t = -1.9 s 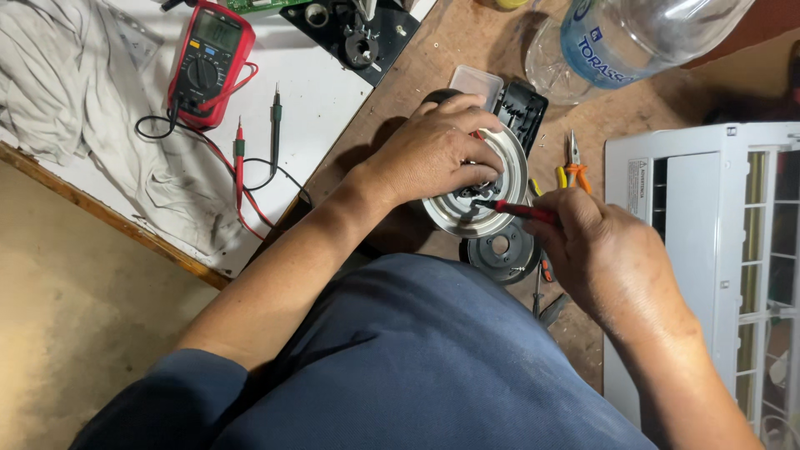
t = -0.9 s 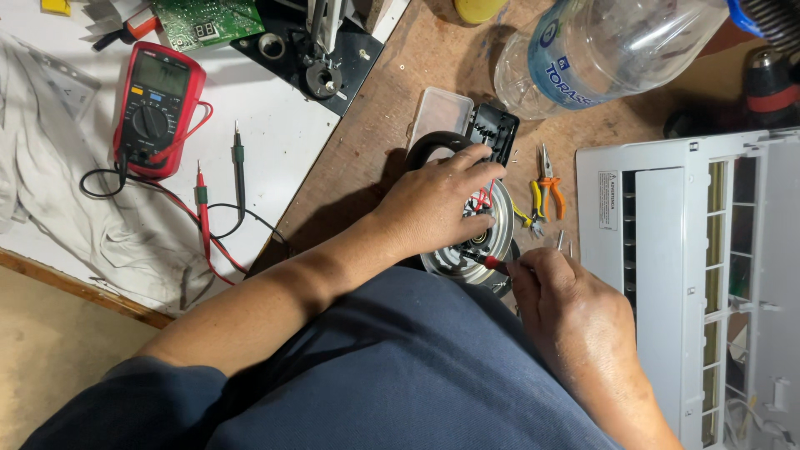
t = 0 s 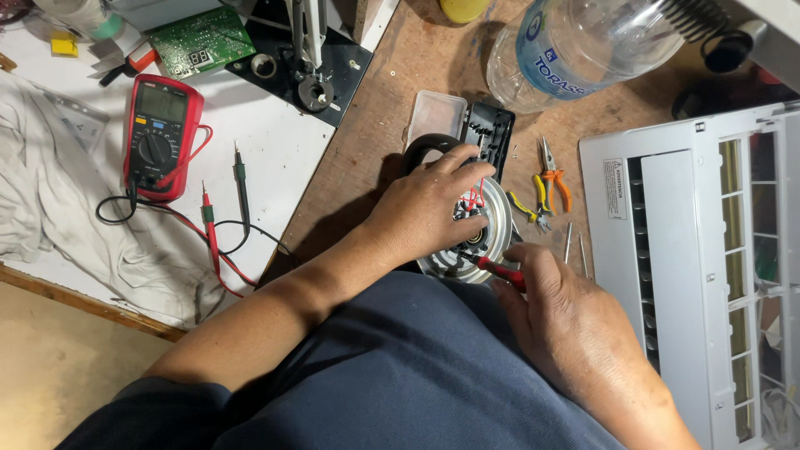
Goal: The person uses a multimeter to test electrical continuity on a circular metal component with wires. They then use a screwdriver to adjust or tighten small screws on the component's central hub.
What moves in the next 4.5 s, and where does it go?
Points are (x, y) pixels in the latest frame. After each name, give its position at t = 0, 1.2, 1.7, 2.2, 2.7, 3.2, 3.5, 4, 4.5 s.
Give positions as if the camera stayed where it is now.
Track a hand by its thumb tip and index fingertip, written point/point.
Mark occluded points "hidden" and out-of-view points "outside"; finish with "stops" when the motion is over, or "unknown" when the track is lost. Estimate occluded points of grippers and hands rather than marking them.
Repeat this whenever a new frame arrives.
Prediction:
steel electric kettle with exposed wired base: (464, 229) (463, 230) (460, 233) (446, 239) (449, 244) (445, 239) (446, 240) (444, 239) (435, 236)
red and black precision screwdriver: (502, 271) (498, 261) (556, 271) (490, 270) hidden hidden hidden (500, 277) (500, 277)
left hand: (483, 222)/(490, 169) (484, 223)/(488, 171) (474, 227)/(483, 172) (456, 235)/(477, 174) (458, 243)/(483, 181) (454, 245)/(481, 172) (457, 246)/(485, 174) (460, 241)/(488, 170) (451, 232)/(478, 161)
right hand: (499, 293)/(517, 259) (505, 272)/(548, 280) (591, 280)/(590, 287) (503, 287)/(508, 279) (484, 234)/(491, 236) (492, 240)/(499, 243) (493, 241)/(497, 241) (469, 227)/(476, 226) (467, 223)/(464, 220)

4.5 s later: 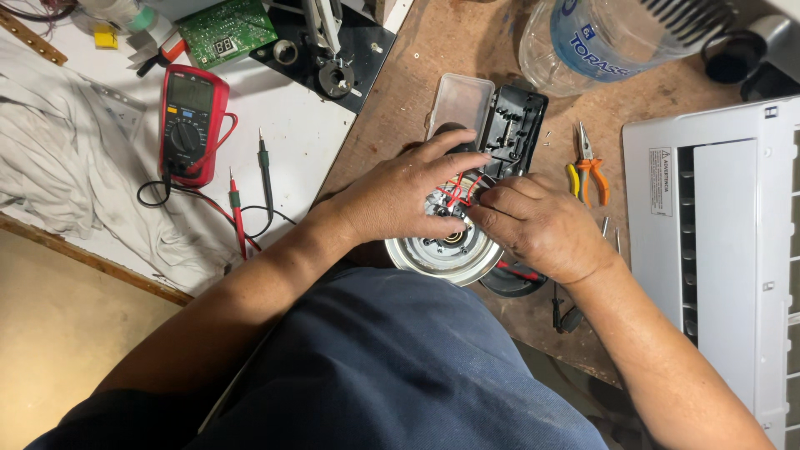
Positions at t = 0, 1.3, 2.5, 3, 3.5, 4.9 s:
long metal tweezers: (605, 228) (605, 228) (605, 228) (605, 228) (626, 268) (642, 288)
left hand: (462, 227)/(492, 152) (448, 230)/(486, 156) (451, 237)/(485, 174) (453, 232)/(485, 159) (461, 224)/(478, 158) (449, 225)/(471, 163)
right hand: (476, 218)/(475, 215) (509, 219)/(504, 211) (590, 259)/(589, 258) (611, 306)/(605, 310) (604, 282)/(603, 289) (616, 258)/(612, 260)

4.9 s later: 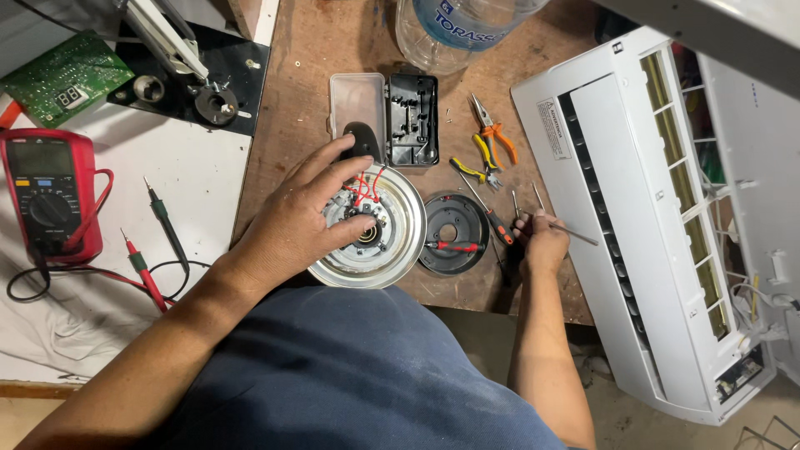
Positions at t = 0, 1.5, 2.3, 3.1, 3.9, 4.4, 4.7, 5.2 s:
long metal tweezers: (562, 230) (481, 237) (463, 234) (464, 238) (463, 243) (461, 259) (457, 260) (457, 244)
left hand: (370, 223)/(372, 156) (371, 222)/(377, 158) (391, 232)/(389, 198) (388, 229)/(382, 212) stops
right hand: (539, 210)/(537, 213) (448, 233)/(431, 229) (417, 219)/(416, 209) (420, 219)/(418, 212) (416, 220)/(418, 213) (411, 229)/(415, 225) (407, 230)/(410, 226) (406, 232)/(408, 224)

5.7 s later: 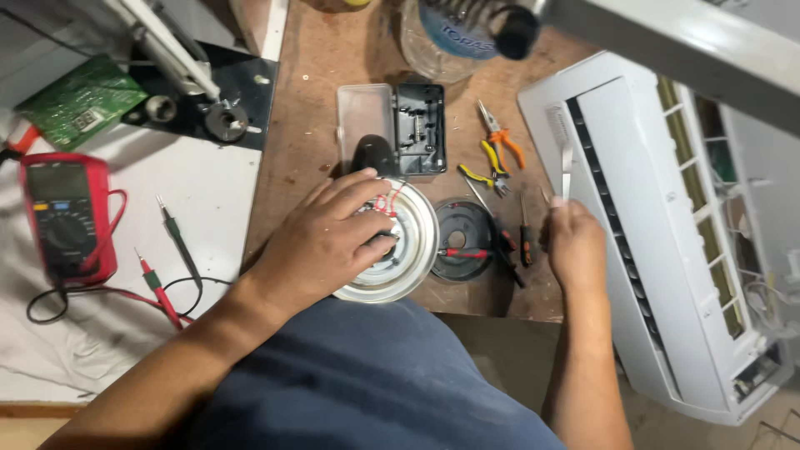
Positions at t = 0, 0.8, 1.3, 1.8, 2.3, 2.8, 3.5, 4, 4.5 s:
red and black precision screwdriver: (465, 252) (464, 256) (471, 260) (459, 246) (430, 247) (424, 245) (418, 244) (406, 244) (397, 243)
long metal tweezers: (566, 177) (526, 205) (526, 205) hidden hidden hidden hidden hidden hidden
left hand: (393, 236)/(392, 226) (388, 227)/(391, 213) (395, 225)/(393, 212) (399, 228)/(395, 215) (403, 229)/(396, 216) (404, 227)/(400, 213) (401, 236)/(404, 184) stops
right hand: (554, 201)/(549, 219) (484, 264)/(486, 253) (488, 266)/(492, 253) (512, 239)/(522, 214) (480, 238)/(478, 216) (445, 235)/(459, 225) (458, 243)/(450, 197) (450, 232)/(449, 198) (442, 224)/(457, 200)

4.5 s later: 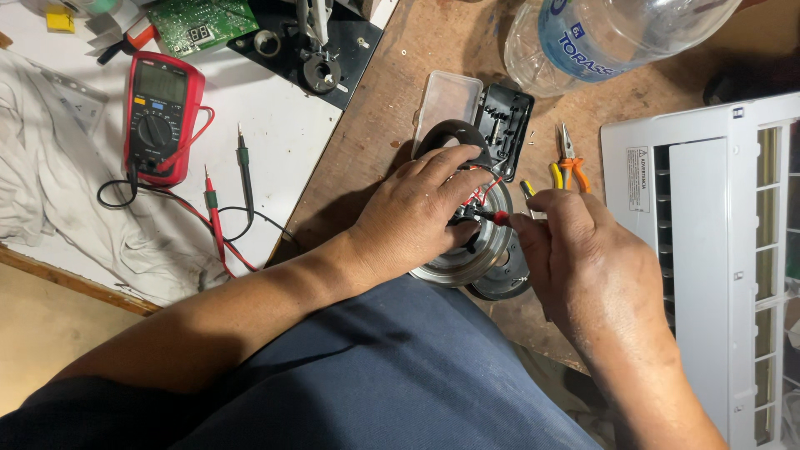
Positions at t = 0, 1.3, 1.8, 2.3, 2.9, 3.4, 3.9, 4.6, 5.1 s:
right hand: (519, 225)/(541, 205) (511, 230)/(538, 209) (516, 248)/(514, 210) (509, 224)/(533, 211) (509, 239)/(507, 221) (507, 225)/(536, 211) (508, 248)/(517, 203) (504, 251)/(517, 198) (503, 241)/(509, 225)

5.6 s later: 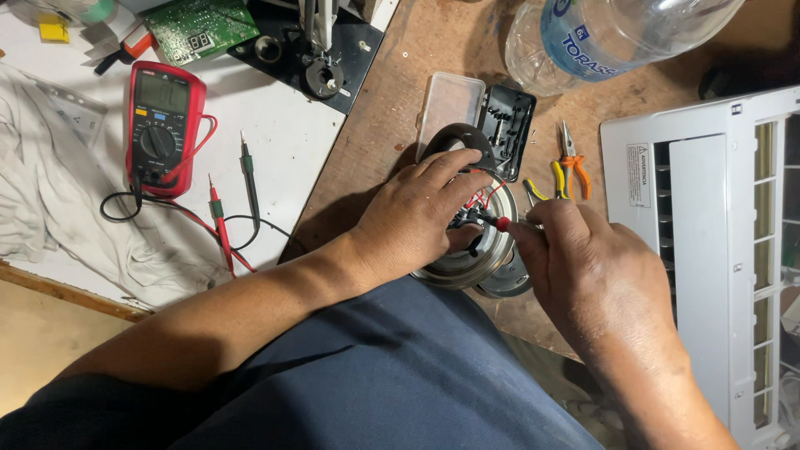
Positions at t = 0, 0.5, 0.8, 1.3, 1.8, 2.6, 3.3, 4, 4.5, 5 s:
right hand: (517, 230)/(549, 228) (516, 259)/(522, 212) (515, 242)/(543, 220) (520, 262)/(525, 215) (523, 247)/(517, 226) (522, 241)/(524, 222) (519, 243)/(547, 193) (522, 235)/(539, 212) (527, 233)/(559, 211) (521, 256)/(534, 206)

